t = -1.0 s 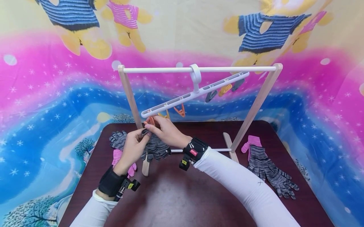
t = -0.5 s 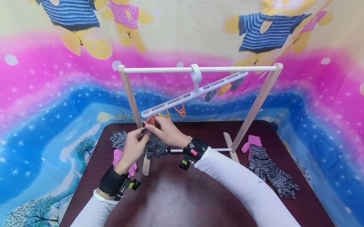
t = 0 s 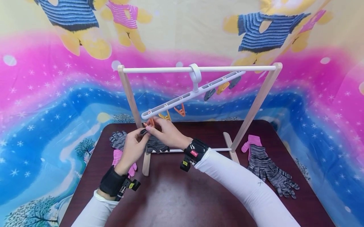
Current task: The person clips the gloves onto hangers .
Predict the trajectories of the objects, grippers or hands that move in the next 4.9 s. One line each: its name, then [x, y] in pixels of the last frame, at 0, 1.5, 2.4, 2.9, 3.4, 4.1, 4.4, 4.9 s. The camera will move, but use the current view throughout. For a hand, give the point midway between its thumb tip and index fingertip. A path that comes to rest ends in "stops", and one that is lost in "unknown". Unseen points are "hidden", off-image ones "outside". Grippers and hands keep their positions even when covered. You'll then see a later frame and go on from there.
left hand: [152, 132] [142, 132] [138, 143] [141, 150] [149, 156] [162, 163] [168, 165] [177, 165]
right hand: [148, 127] [162, 135] [176, 142] [183, 149] [190, 158] [198, 163] [201, 163] [205, 164]

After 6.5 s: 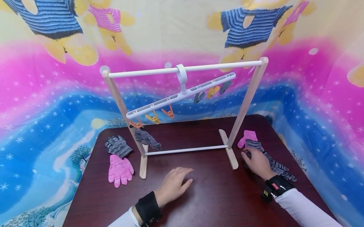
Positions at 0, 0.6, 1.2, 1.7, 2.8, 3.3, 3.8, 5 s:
gray striped knit glove: [283, 172] [283, 172] [283, 172] [283, 172] [283, 172] [279, 178] [278, 175] [277, 157]
gray striped knit glove: [255, 148] [254, 156] [255, 156] [255, 156] [259, 157] [259, 157] [259, 157] [257, 153]
right hand: [245, 152] [261, 146] [261, 151] [258, 149] [269, 155] [272, 163] [276, 159] [277, 144]

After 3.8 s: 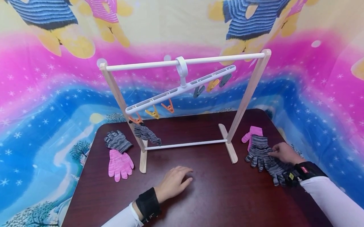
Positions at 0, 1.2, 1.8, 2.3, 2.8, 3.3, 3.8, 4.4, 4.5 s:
gray striped knit glove: [279, 170] [279, 152] [277, 149] [266, 147] [253, 144] [240, 142] [227, 142] [216, 142] [215, 142]
gray striped knit glove: [259, 151] [260, 148] [251, 144] stops
left hand: [194, 175] [194, 176] [194, 175] [192, 170] [189, 162] [184, 155] [179, 148] [175, 144] [174, 143]
right hand: [276, 154] [277, 139] [271, 135] [262, 135] [252, 133] [240, 134] [228, 135] [218, 135] [216, 134]

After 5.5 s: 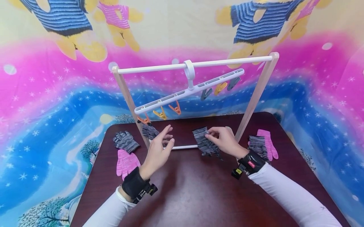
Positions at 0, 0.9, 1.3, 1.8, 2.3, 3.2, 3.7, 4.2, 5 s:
gray striped knit glove: [206, 142] [201, 140] [200, 140] [196, 140] [195, 140] [193, 141] [191, 141] [191, 141] [186, 141]
left hand: [174, 132] [164, 122] [164, 119] [161, 113] [160, 110] [161, 103] [163, 101] [163, 101] [166, 101]
right hand: [207, 135] [203, 134] [201, 134] [198, 133] [197, 134] [194, 135] [193, 136] [192, 135] [188, 135]

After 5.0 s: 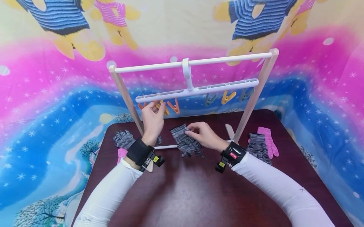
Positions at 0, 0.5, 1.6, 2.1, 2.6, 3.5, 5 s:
gray striped knit glove: [185, 140] [183, 137] [177, 133] [176, 133] [175, 131] stops
right hand: [187, 133] [184, 129] [178, 122] [176, 119] [174, 117] stops

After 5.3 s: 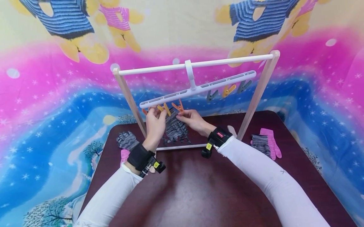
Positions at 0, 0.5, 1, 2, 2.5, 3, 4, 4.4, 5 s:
gray striped knit glove: [176, 128] [173, 126] [168, 122] stops
left hand: [164, 106] [164, 110] [166, 113] [165, 122] [162, 127] [159, 131] [166, 149] [165, 152] [166, 160]
right hand: [179, 118] [180, 117] [182, 121] [190, 129] [193, 134] [194, 136] [194, 146] [194, 152] [193, 158]

